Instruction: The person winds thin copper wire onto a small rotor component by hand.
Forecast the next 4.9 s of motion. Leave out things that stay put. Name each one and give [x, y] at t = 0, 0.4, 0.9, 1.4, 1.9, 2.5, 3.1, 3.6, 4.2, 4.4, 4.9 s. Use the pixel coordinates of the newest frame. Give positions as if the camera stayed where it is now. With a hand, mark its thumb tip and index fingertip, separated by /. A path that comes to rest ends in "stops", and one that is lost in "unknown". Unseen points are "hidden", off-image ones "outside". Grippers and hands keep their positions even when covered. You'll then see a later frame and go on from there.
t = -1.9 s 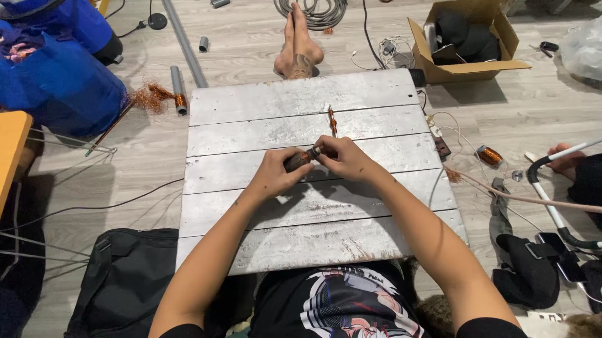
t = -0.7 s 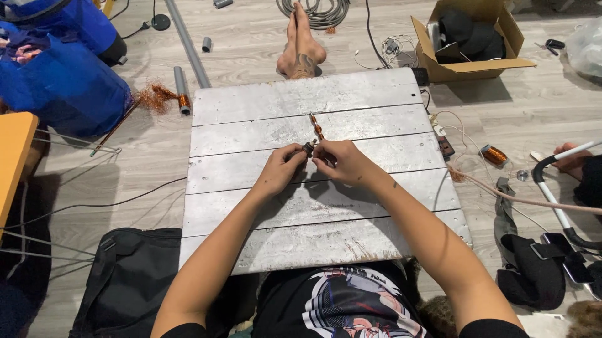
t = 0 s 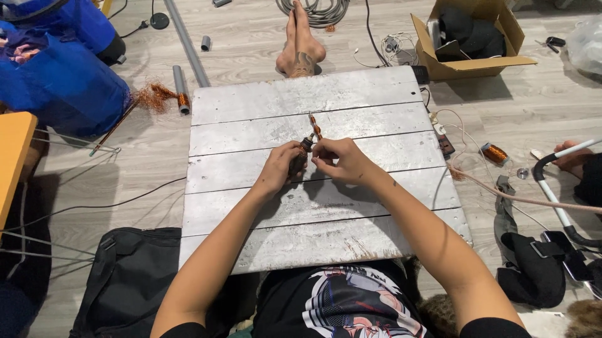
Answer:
small dark cylindrical rotor: [301, 154] [302, 150] [292, 146] [280, 137] [245, 130] [165, 122] [153, 131] [227, 116] [293, 146] [292, 146] [299, 159]
thin metal rod wound with copper wire: [320, 136] [320, 136] [320, 136] [324, 145] [347, 134] [372, 122] [377, 120] stops
left hand: [299, 149]/[309, 154] [303, 148]/[310, 153] [294, 147]/[301, 150] [283, 139]/[289, 141] [240, 118]/[249, 119] [158, 113]/[163, 113] [149, 124]/[154, 124] [232, 115]/[236, 115] [302, 150]/[301, 145] [300, 149]/[300, 146] [305, 169]/[308, 165]
right hand: [313, 161]/[315, 158] [315, 155]/[312, 154] [327, 147]/[309, 145] [326, 145]/[320, 142] [347, 132]/[347, 131] [373, 121]/[370, 120] [379, 119]/[378, 117] [354, 121]/[356, 113] [314, 160]/[308, 153] [314, 151]/[315, 152] [320, 158]/[317, 157]

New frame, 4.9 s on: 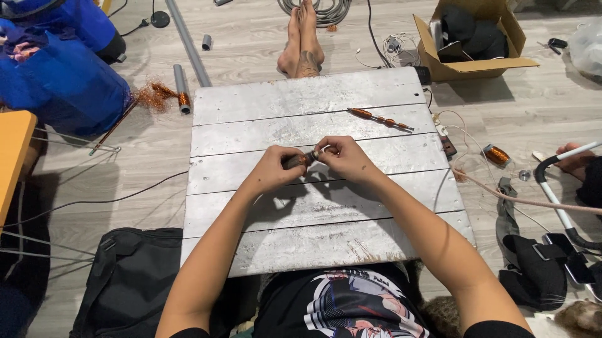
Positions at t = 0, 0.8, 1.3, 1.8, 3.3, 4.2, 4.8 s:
small dark cylindrical rotor: [298, 161] [294, 148] [296, 160] [297, 160] [300, 171] [295, 170] [289, 147]
thin metal rod wound with copper wire: [380, 119] [380, 119] [380, 119] [381, 112] [381, 114] [378, 116] [365, 126]
left hand: [303, 170]/[307, 166] [304, 157]/[298, 148] [301, 171]/[302, 163] [309, 171]/[301, 169] [303, 183]/[297, 166] [298, 181]/[292, 163] [297, 154]/[285, 145]

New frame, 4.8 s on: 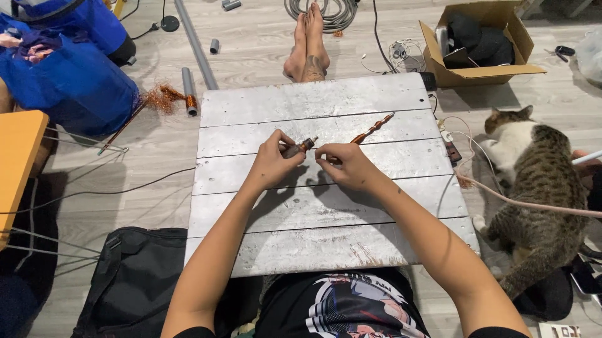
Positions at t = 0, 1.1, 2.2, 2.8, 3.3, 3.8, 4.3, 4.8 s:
small dark cylindrical rotor: [296, 149] [302, 151] [308, 187] [303, 173] [298, 155] [306, 180] [301, 170] [301, 160]
thin metal rod wound with copper wire: [373, 130] [354, 137] [327, 145] [316, 147] hidden hidden hidden [322, 184]
left hand: [304, 157]/[292, 147] [304, 151]/[302, 147] [313, 187]/[316, 182] [306, 171]/[305, 155] [303, 152]/[295, 147] [315, 185]/[307, 174] [301, 173]/[300, 156] [308, 159]/[296, 154]

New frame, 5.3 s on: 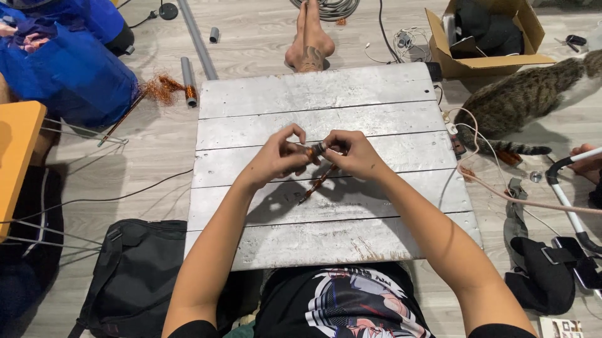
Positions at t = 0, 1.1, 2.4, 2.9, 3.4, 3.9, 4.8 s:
small dark cylindrical rotor: [305, 153] [314, 176] [302, 147] [313, 185] [300, 148] [307, 159] [304, 151]
thin metal rod wound with copper wire: [322, 179] [334, 181] hidden hidden [349, 153] [340, 135] [343, 157]
left hand: [310, 158]/[304, 142] [316, 178]/[311, 155] [305, 148]/[291, 135] [315, 188]/[310, 164] [306, 149]/[289, 131] [314, 160]/[298, 147] [307, 158]/[294, 132]

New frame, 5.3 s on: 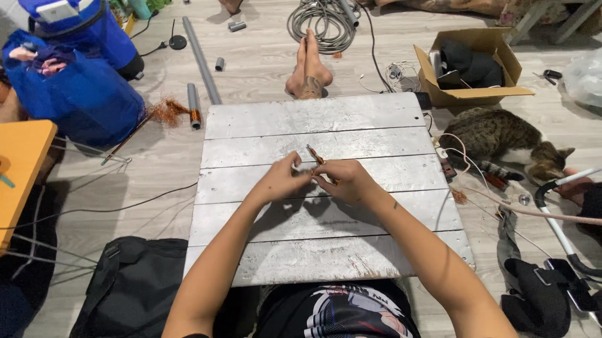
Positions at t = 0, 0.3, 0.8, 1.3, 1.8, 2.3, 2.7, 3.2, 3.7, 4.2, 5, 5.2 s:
small dark cylindrical rotor: [304, 175] [298, 163] [303, 180] [301, 169] [308, 187] [305, 174] [310, 187] [301, 167] [308, 183] [299, 167] stops
thin metal rod wound with copper wire: [322, 164] [319, 164] [324, 176] [326, 184] [327, 191] [329, 198] hidden hidden hidden hidden [352, 185] [345, 185]
left hand: [313, 180]/[300, 170] [304, 167]/[290, 154] [314, 182]/[301, 173] [304, 170]/[291, 154] [315, 189]/[304, 173] [305, 176]/[293, 156] [318, 187]/[304, 170] [303, 167]/[290, 150] [315, 185]/[304, 168] [303, 168]/[289, 151] stops

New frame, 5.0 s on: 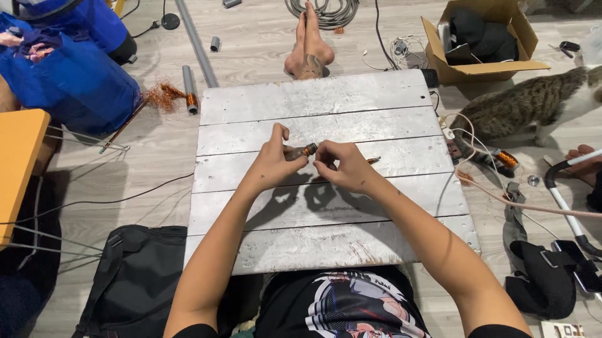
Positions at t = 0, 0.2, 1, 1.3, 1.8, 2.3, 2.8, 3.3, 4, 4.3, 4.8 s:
small dark cylindrical rotor: [298, 152] [297, 150] [302, 154] [301, 152] [307, 172] [298, 150] [309, 174] [302, 156] [310, 171] [303, 161] [302, 157]
thin metal rod wound with copper wire: [353, 170] [345, 170] [342, 145] [339, 147] [333, 146] [323, 151] [322, 149] [324, 159] [327, 174] [328, 180] [330, 186]
left hand: [306, 159]/[290, 139] [302, 156]/[286, 137] [314, 159]/[296, 144] [304, 158]/[291, 139] [314, 181]/[303, 158] [305, 153]/[289, 138] [313, 183]/[304, 159] [312, 162]/[295, 146] [313, 180]/[304, 155] [314, 167]/[298, 149] [306, 165]/[292, 144]
right hand: [315, 165]/[318, 164] [317, 163]/[319, 162] [317, 164]/[320, 160] [319, 159]/[321, 158] [318, 158]/[320, 157] [316, 160]/[318, 159] [317, 158]/[319, 158] [316, 165]/[318, 163] [319, 152]/[320, 151] [317, 158]/[321, 157] [316, 162]/[314, 161]

